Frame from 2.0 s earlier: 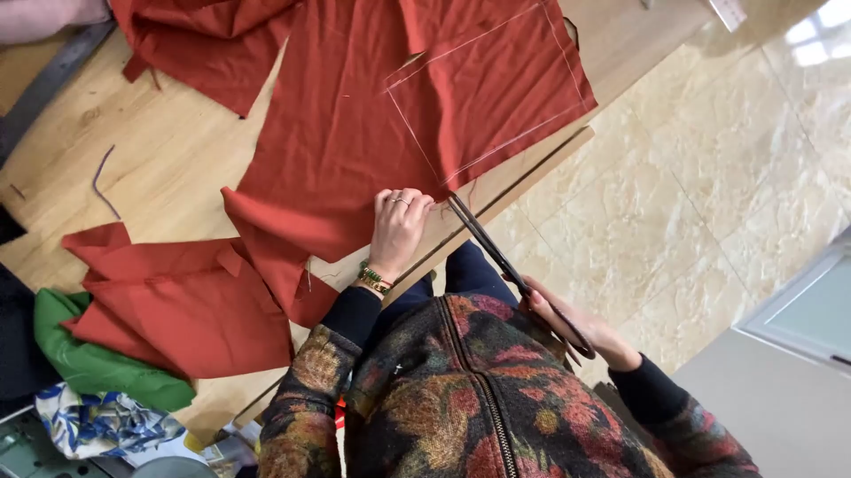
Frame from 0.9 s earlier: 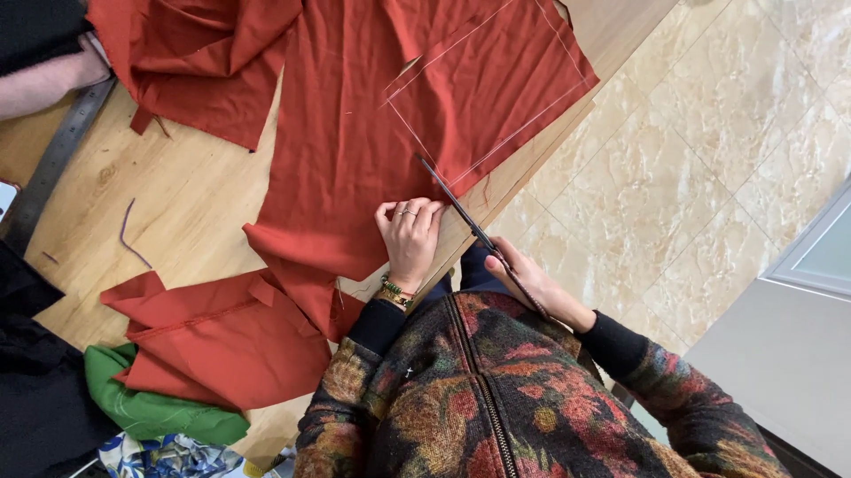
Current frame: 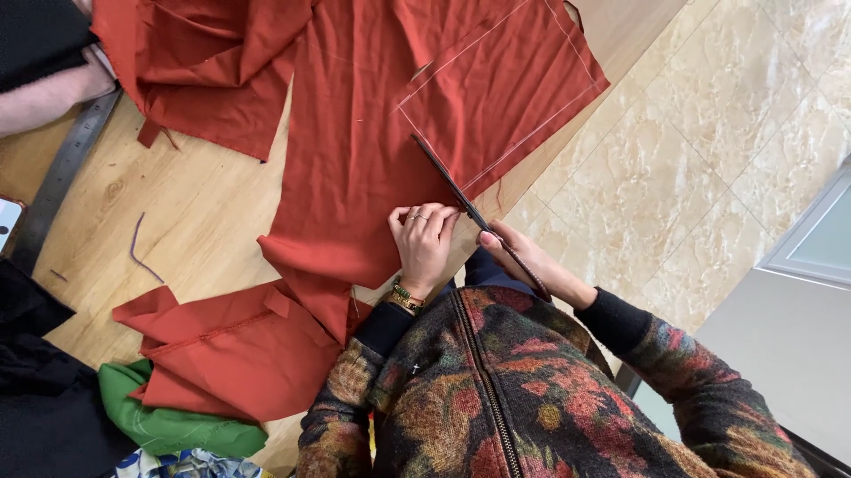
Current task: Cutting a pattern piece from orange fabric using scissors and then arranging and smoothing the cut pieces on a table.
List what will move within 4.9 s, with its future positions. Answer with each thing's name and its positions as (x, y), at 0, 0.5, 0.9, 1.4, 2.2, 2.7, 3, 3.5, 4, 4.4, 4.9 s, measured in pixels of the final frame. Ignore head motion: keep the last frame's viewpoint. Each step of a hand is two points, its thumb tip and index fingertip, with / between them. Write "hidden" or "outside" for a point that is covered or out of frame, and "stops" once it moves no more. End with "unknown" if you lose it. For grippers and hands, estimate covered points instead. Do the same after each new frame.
tailor's scissors with dark red handles: (479, 219) (456, 196) (453, 191) (478, 178) outside outside stops
chalk-marked rectangular orange fabric piece: (501, 96) (501, 96) (501, 96) (501, 96) (501, 96) (506, 100) (488, 105) outside outside stops
large irregular orange fabric: (343, 146) (343, 146) (343, 146) (343, 146) (343, 146) (343, 146) (349, 61) (341, 19) (359, 30) (467, 141) (443, 191)
left hand: (458, 212)/(456, 212) (453, 216)/(453, 214) (454, 214)/(452, 214) (451, 208)/(450, 208) (467, 140)/(450, 132) (453, 169)/(425, 163) (376, 231)/(357, 220) (254, 223)/(216, 211) (457, 93)/(454, 89) (471, 294)/(484, 286) (430, 384)/(420, 377)
right hand: (479, 235)/(481, 246) (460, 207)/(464, 220) (456, 203)/(461, 216) (488, 183)/(485, 206) outside (544, 56)/(538, 6) (511, 41)/(514, 35) outside outside (513, 61)/(504, 71) (475, 214)/(452, 201)

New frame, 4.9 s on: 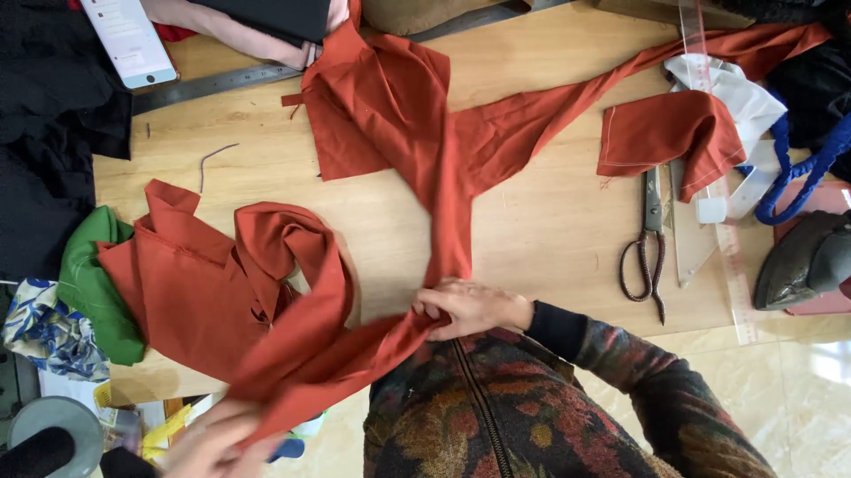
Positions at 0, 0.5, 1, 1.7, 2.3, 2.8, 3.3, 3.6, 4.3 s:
large irregular orange fabric: (419, 305) (341, 228) (295, 109) (433, 177) (426, 181) (441, 190) (435, 241) (430, 243) (412, 224)
left hand: (281, 432)/(280, 420) (116, 220)/(114, 223) outside (326, 256)/(305, 234) (233, 126)/(232, 132) (343, 165)/(313, 134) (318, 216)/(307, 209) (343, 149)/(339, 168) (314, 165)/(273, 161)
right hand: (429, 338)/(422, 316) (547, 181)/(555, 187) (782, 15)/(774, 19) (625, 206)/(642, 189) (459, 263)/(459, 244) (513, 253)/(518, 226) (540, 267)/(552, 257) (429, 193)/(425, 172) (443, 207)/(444, 176)

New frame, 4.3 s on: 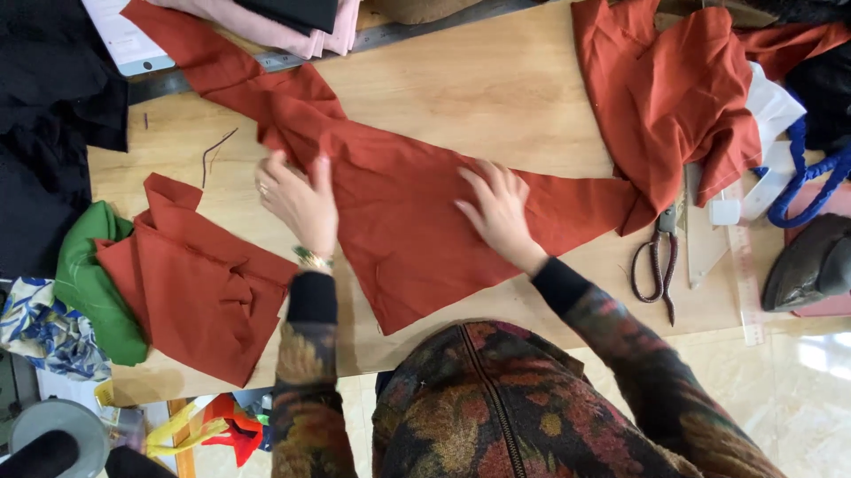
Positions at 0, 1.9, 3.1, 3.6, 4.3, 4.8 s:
chalk-marked rectangular orange fabric piece: (725, 149) (736, 251) (410, 237) (420, 245) (403, 255) (403, 255)
large irregular orange fabric: (425, 219) (512, 227) (512, 227) (512, 227) (335, 143) (319, 145)
left hand: (326, 156)/(283, 151) (392, 324)/(374, 296) (406, 330)/(404, 324) (364, 279)/(357, 272) (289, 140)/(277, 134) (265, 140)/(272, 143)
right hand: (458, 202)/(460, 171) (655, 206)/(658, 204) (490, 288)/(473, 279) (501, 269)/(488, 262) (362, 162)/(357, 141) (290, 103)/(308, 111)

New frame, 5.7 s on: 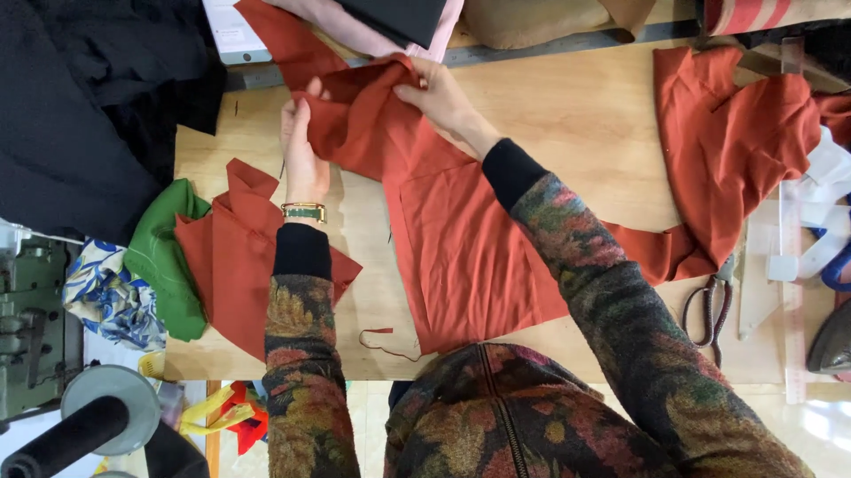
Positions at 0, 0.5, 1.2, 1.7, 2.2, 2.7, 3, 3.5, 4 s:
large irregular orange fabric: (379, 126) (389, 144) (559, 246) stops
left hand: (305, 101)/(306, 101) (409, 192)/(389, 176) (395, 200)/(378, 195) (409, 269)/(384, 258) (406, 250)/(381, 242) (400, 246)/(376, 238) (400, 248)/(378, 239) (440, 339)/(432, 327) (426, 344)/(431, 333)
right hand: (396, 87)/(384, 76) (494, 162)/(499, 133) (519, 299)/(528, 291) (521, 295)/(530, 276) (520, 300)/(529, 280) (520, 303)/(528, 283) (522, 303)/(529, 283) (540, 293)/(543, 283) (594, 287)/(613, 268)

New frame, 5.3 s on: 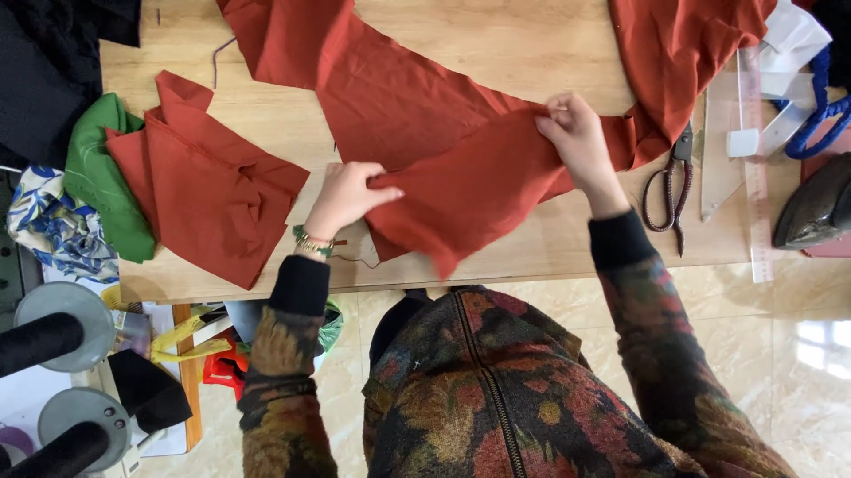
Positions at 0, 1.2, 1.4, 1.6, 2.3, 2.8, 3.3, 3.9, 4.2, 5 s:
chalk-marked rectangular orange fabric piece: (465, 189) (445, 176) (446, 176) (447, 177) (444, 173) (444, 176) (441, 175) (435, 168) stops
left hand: (399, 194)/(389, 185) (363, 145)/(349, 142) (378, 180)/(342, 161) (384, 221)/(347, 194) (384, 224)/(350, 197) (374, 234)/(345, 214) (377, 243)/(350, 222) (449, 204)/(442, 183) (495, 174)/(491, 132) (511, 217)/(509, 184)
right hand: (537, 125)/(543, 108) (519, 172)/(532, 141) (523, 175)/(535, 147) (527, 181)/(535, 153) (504, 116)/(516, 110) (526, 134)/(537, 119) (526, 183)/(541, 161) (505, 205)/(516, 179) (499, 226)/(504, 206) (557, 188)/(574, 167)

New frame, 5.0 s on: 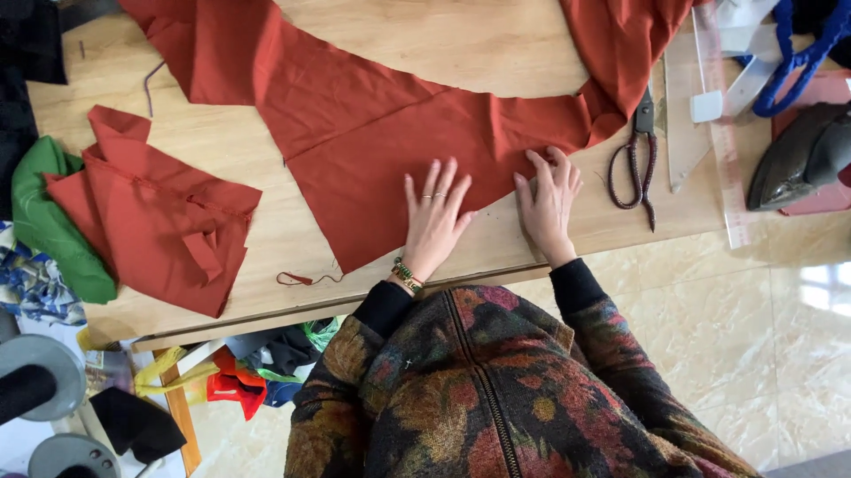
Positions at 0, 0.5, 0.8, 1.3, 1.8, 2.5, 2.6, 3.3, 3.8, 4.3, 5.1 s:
tailor's scissors with dark red handles: (642, 138) (643, 134) (642, 135) (643, 177) (677, 253) (548, 255) (542, 247) (536, 243) (552, 241) (612, 248) (586, 230)
left hand: (474, 211)/(467, 177) (442, 213)/(420, 176) (397, 222)/(365, 192) (388, 218)/(349, 189) (496, 245)/(502, 203) (507, 235)/(506, 198) stops
right hand: (516, 175)/(531, 152) (615, 173)/(633, 155) (631, 188)/(642, 162) (636, 223)/(659, 205) (650, 311)/(635, 270) (578, 273)/(545, 247) (565, 268)/(540, 238) (546, 263)/(537, 233) (569, 253)/(548, 233) (625, 259)/(603, 242) (612, 245)/(579, 227)

